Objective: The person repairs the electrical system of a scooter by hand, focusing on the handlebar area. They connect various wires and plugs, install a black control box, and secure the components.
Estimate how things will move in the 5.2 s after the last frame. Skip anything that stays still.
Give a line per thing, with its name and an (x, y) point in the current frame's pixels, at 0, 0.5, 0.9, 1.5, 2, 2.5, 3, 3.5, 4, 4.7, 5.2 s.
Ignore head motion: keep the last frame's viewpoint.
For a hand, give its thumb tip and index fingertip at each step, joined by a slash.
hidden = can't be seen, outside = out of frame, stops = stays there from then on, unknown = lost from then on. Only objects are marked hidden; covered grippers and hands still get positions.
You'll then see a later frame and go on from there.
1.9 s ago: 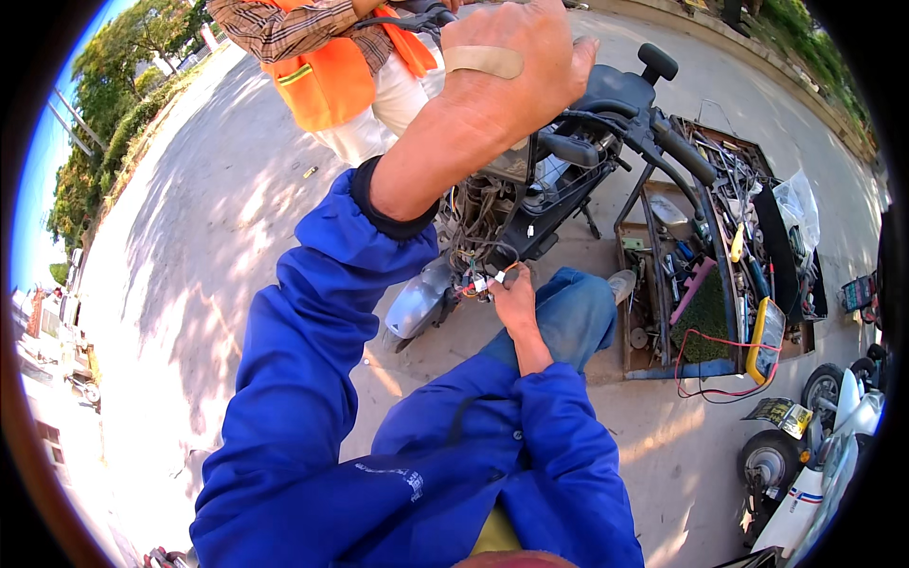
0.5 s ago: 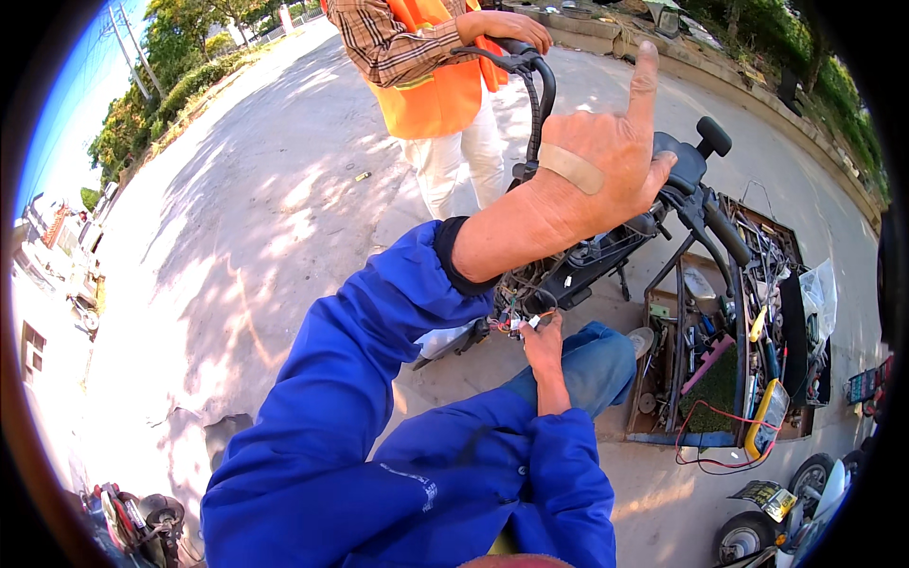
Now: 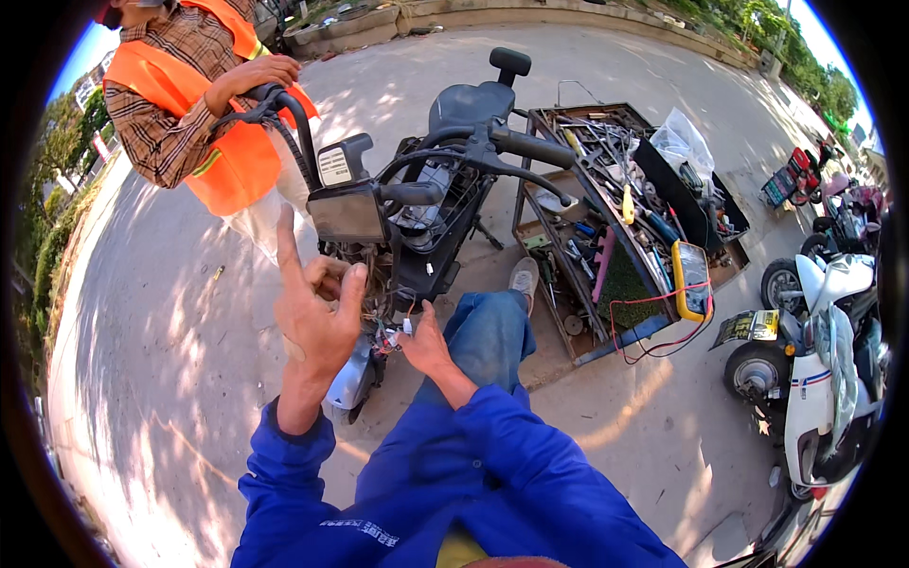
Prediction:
left hand: (353, 269)/(284, 212) (378, 359)/(348, 333) (381, 360)/(356, 338) (390, 355)/(370, 337) (391, 354)/(380, 345) (383, 348)/(383, 344) (371, 344)/(374, 342) (379, 348)/(383, 338) (392, 354)/(396, 341) (406, 352)/(392, 336) (369, 348)/(367, 338)
right hand: (399, 335)/(430, 302) (387, 350)/(403, 316) (387, 350)/(404, 314) (399, 339)/(406, 318) (408, 333)/(418, 315) (409, 328)/(428, 302) (396, 345)/(400, 325) (402, 342)/(402, 329) (403, 323)/(404, 332) (390, 335)/(403, 335) (399, 330)/(403, 321)

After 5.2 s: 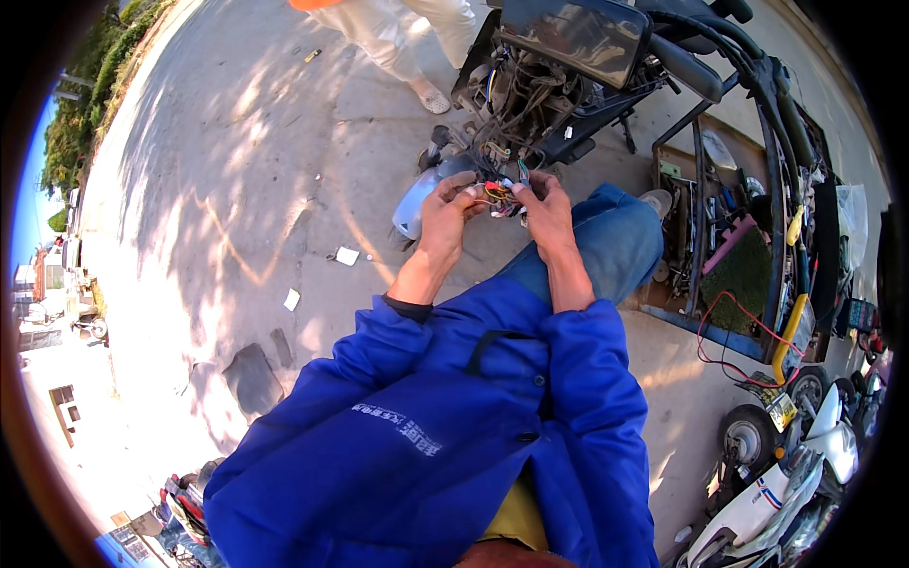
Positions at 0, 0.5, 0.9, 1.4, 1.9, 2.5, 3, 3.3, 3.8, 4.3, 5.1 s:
left hand: (472, 189)/(473, 176) (485, 198)/(484, 188) (499, 203)/(497, 194) (492, 198)/(492, 190) (494, 201)/(497, 197) (501, 192)/(501, 185) (480, 192)/(479, 189) (472, 192)/(472, 185) (474, 190)/(477, 184) (471, 191)/(483, 183) (480, 194)/(468, 174)
right hand: (518, 184)/(523, 176) (519, 186)/(525, 173) (523, 190)/(521, 172) (514, 197)/(507, 191) (512, 187)/(506, 188) (514, 182)/(511, 190) (517, 192)/(526, 169) (520, 193)/(541, 166) (517, 193)/(539, 165) stops

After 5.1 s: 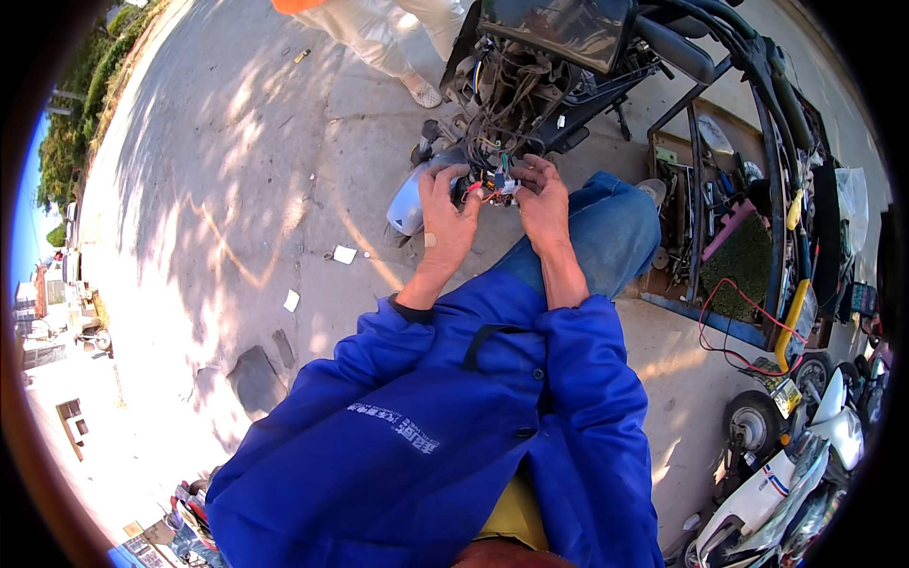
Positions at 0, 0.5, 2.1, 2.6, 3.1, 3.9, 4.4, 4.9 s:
left hand: (473, 188)/(460, 168) (492, 189)/(483, 175) (494, 190)/(489, 166) (475, 181)/(474, 162) (492, 192)/(487, 168) (480, 188)/(479, 169) (478, 185)/(485, 180) (483, 187)/(488, 181)
right hand: (517, 191)/(526, 157) (520, 189)/(527, 159) (513, 183)/(510, 178) (512, 181)/(506, 176) (508, 189)/(502, 175) (513, 187)/(518, 169) (505, 185)/(502, 180) (506, 186)/(504, 181)

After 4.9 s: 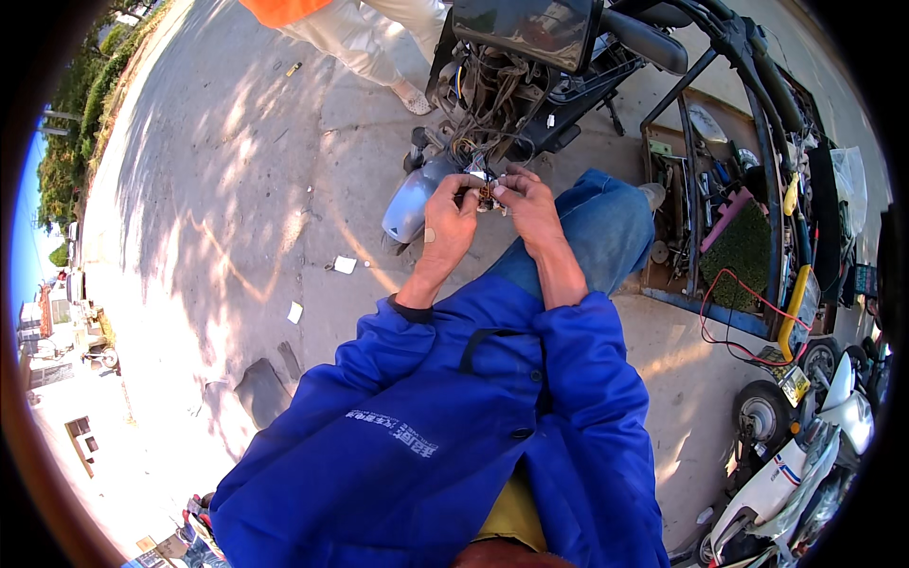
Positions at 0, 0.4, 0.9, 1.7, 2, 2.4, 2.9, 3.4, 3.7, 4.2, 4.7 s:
left hand: (473, 192)/(477, 185) (476, 192)/(479, 184) (479, 192)/(484, 186) (485, 195)/(489, 192) (487, 190)/(493, 192) (484, 190)/(499, 191) (481, 190)/(492, 193) (489, 187)/(492, 194) (493, 192)/(494, 196) (491, 191)/(495, 192) (511, 214)/(509, 193)
right hand: (496, 189)/(494, 184) (500, 190)/(496, 184) (494, 191)/(492, 190) (492, 199)/(501, 195) (493, 203)/(500, 197) (492, 203)/(500, 197) (492, 205)/(502, 201) (492, 201)/(501, 201) (494, 203)/(504, 200) (495, 200)/(505, 198) (507, 191)/(512, 188)

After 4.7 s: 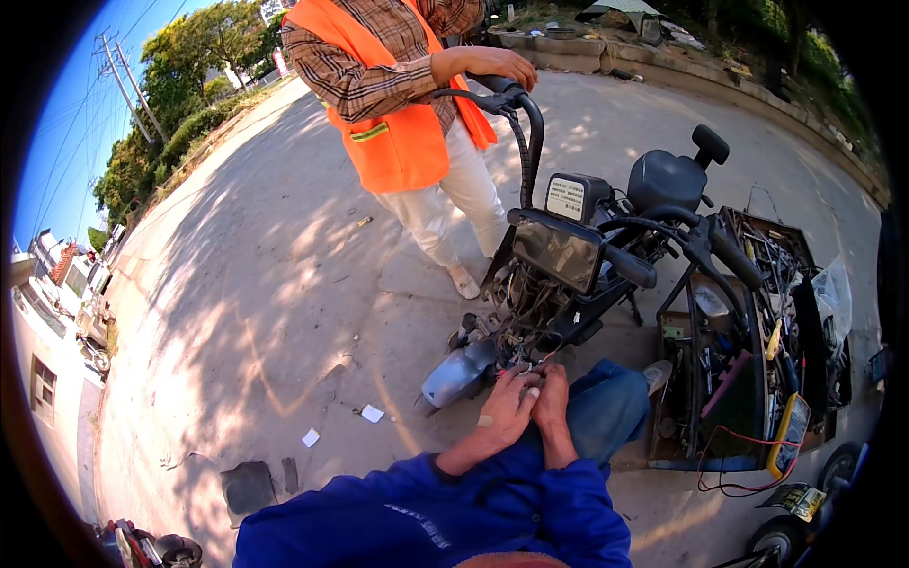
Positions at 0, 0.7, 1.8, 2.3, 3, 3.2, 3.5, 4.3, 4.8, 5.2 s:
left hand: (533, 392)/(533, 376) (559, 383)/(564, 375) (535, 376)/(520, 336) (513, 324)/(527, 296) (593, 383)/(595, 383) (594, 381)/(595, 379) (589, 384)/(587, 379) (589, 392)/(593, 388) stops
right hand: (532, 374)/(536, 373) (530, 386)/(530, 382) (529, 375)/(532, 371) (525, 376)/(532, 373) (537, 389)/(542, 388) stops

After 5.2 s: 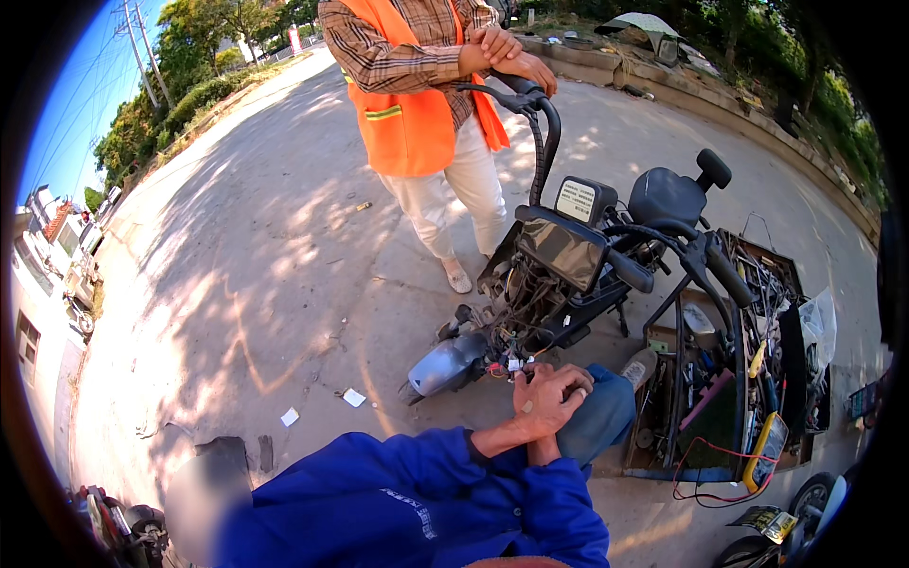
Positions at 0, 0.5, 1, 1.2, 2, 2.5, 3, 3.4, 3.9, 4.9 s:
left hand: (579, 393)/(582, 390) (556, 385)/(561, 378) (512, 378)/(509, 365) (514, 383)/(513, 366) (498, 362)/(497, 357) (500, 366)/(498, 358) (512, 371)/(502, 366) (508, 371)/(502, 367) (507, 372)/(500, 369) (510, 370)/(504, 358)
right hand: (523, 391)/(527, 391) (525, 377)/(529, 375) (537, 362)/(533, 361) (526, 367)/(526, 365) (526, 375)/(534, 364) (520, 371)/(529, 359) (522, 367)/(523, 352) (530, 364)/(524, 355) stops

